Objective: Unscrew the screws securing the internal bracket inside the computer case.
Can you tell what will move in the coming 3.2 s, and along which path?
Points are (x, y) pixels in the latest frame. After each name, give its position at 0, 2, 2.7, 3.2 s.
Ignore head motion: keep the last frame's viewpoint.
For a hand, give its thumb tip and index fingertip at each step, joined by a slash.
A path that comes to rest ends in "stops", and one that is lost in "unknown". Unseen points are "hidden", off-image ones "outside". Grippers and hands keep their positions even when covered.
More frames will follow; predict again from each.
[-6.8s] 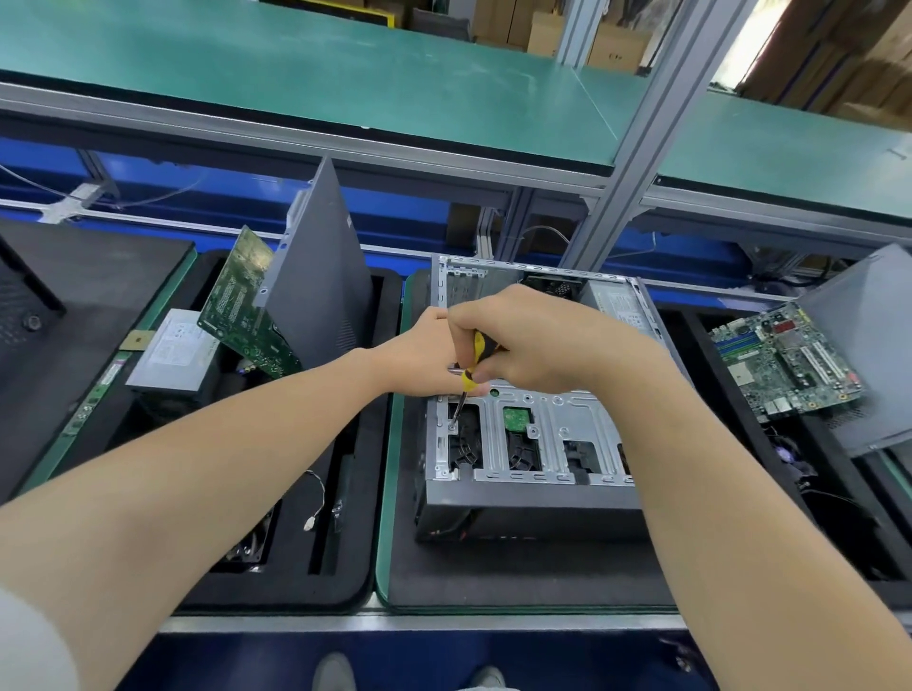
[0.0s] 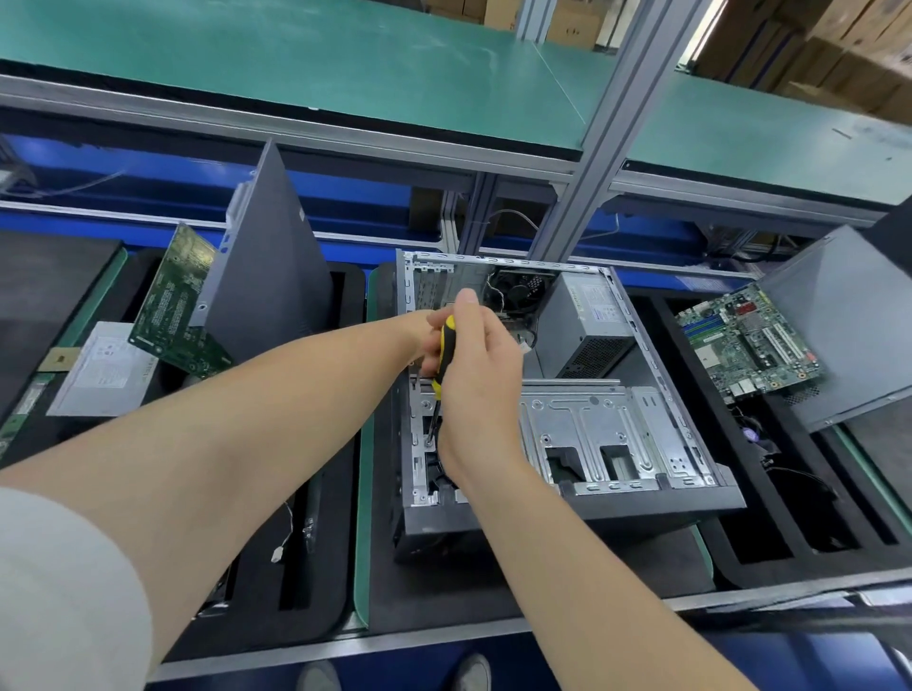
yellow and black screwdriver: (442, 373) (491, 349) (503, 357) (488, 352)
right hand: (461, 297)/(426, 330) (443, 302)/(483, 324) (460, 302)/(500, 327) (451, 292)/(493, 319)

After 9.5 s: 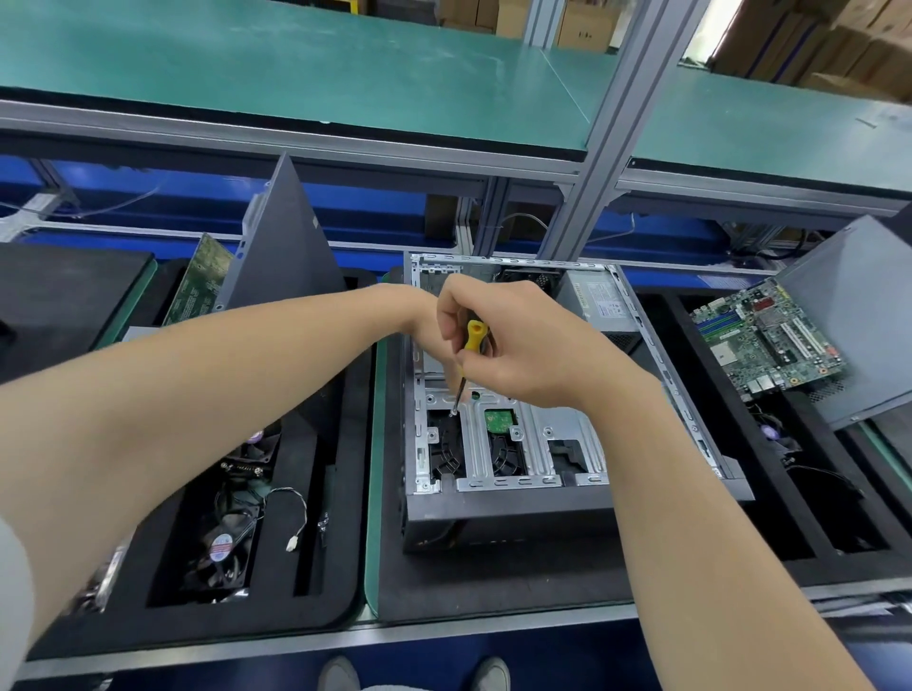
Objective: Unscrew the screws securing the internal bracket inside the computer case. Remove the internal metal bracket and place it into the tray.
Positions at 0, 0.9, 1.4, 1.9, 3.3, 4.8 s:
yellow and black screwdriver: (467, 363) (498, 324) (713, 368) (883, 481) (743, 363) (799, 541)
left hand: (449, 351)/(454, 360) (470, 360)/(466, 359) (656, 342)/(658, 329) (810, 481)/(821, 463) (613, 361)/(635, 359) (713, 367)/(732, 371)
right hand: (467, 355)/(453, 336) (497, 322)/(498, 314) (681, 384)/(677, 349) (814, 479)/(804, 461) (693, 351)/(677, 360) (749, 384)/(762, 411)

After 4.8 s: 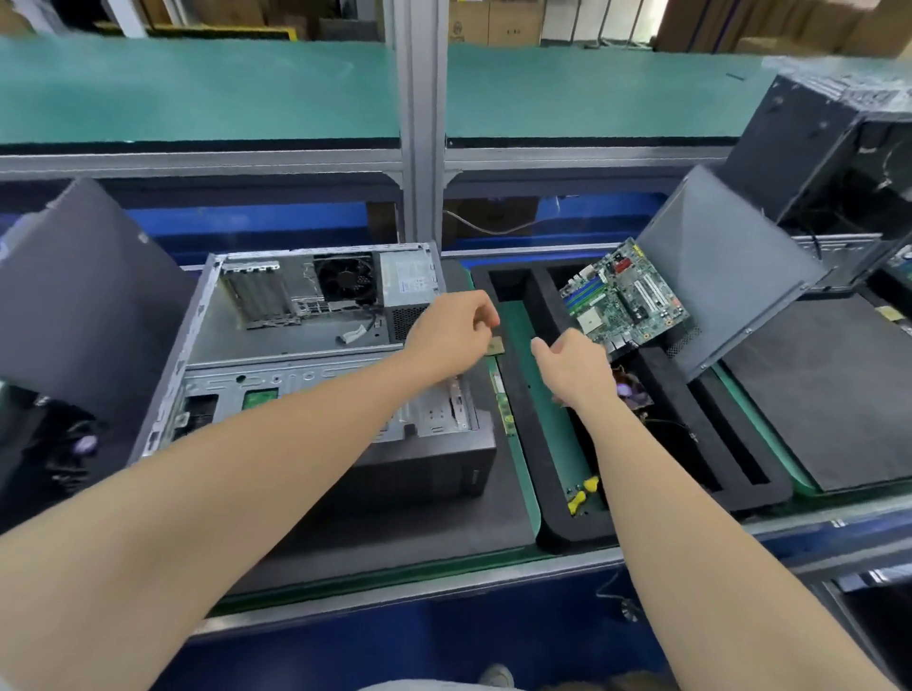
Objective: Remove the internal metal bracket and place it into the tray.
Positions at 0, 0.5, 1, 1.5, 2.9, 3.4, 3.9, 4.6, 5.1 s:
open computer case: (316, 378) (316, 378) (322, 376) (293, 385) (305, 379) (310, 364) (267, 391) (284, 398) (333, 399)
left hand: (475, 324)/(495, 326) (293, 333)/(290, 341) (282, 341)/(275, 359) (250, 326)/(242, 343) (313, 354)/(302, 339) (278, 357)/(307, 339) (238, 354)/(289, 308) (263, 324)/(262, 295) (325, 320)/(340, 293)
right hand: (538, 339)/(555, 364) (348, 355)/(364, 344) (333, 363)/(365, 359) (284, 362)/(333, 363) (363, 342)/(384, 339) (335, 364)/(357, 372) (265, 390)/(289, 412) (380, 287)/(389, 278) (459, 330)/(462, 313)

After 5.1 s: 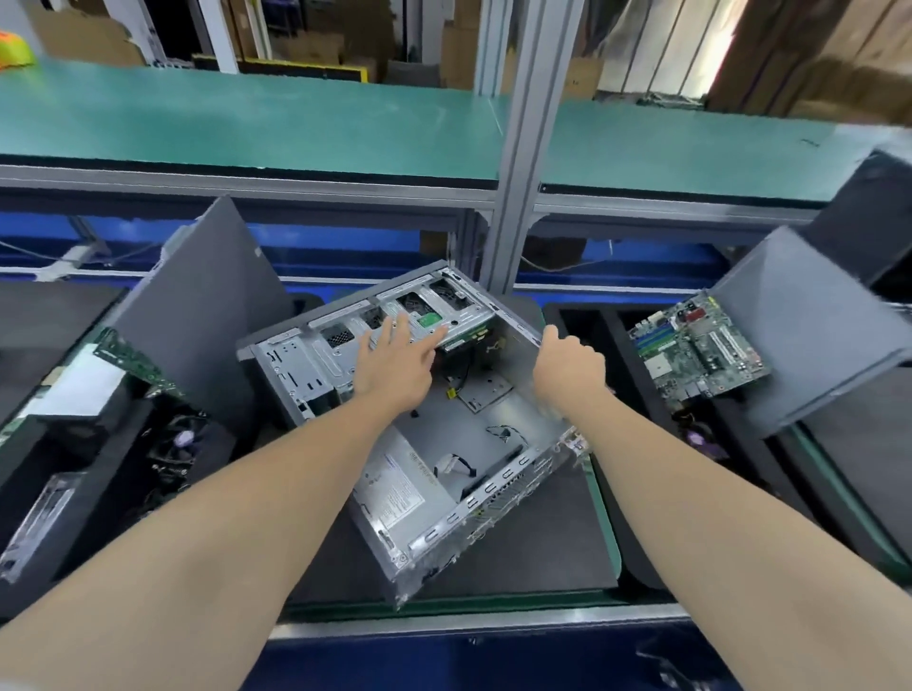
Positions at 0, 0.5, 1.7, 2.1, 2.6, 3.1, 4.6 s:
open computer case: (420, 420) (423, 424) (433, 403) stops
hard drive with green circuit board: (430, 319) (430, 319) (430, 319) (474, 320) (491, 370) (427, 449) (720, 284)
left hand: (428, 345)/(441, 321) (429, 348)/(451, 336) (404, 350)/(412, 322) (435, 373)/(449, 328) (436, 378)/(452, 332) (445, 376)/(474, 371) (596, 357)/(612, 335)
right hand: (550, 366)/(553, 349) (541, 407)/(556, 380) (483, 365)/(486, 371) (497, 338)/(503, 357) (495, 355)/(497, 382) (471, 398)/(485, 395) (613, 344)/(619, 333)

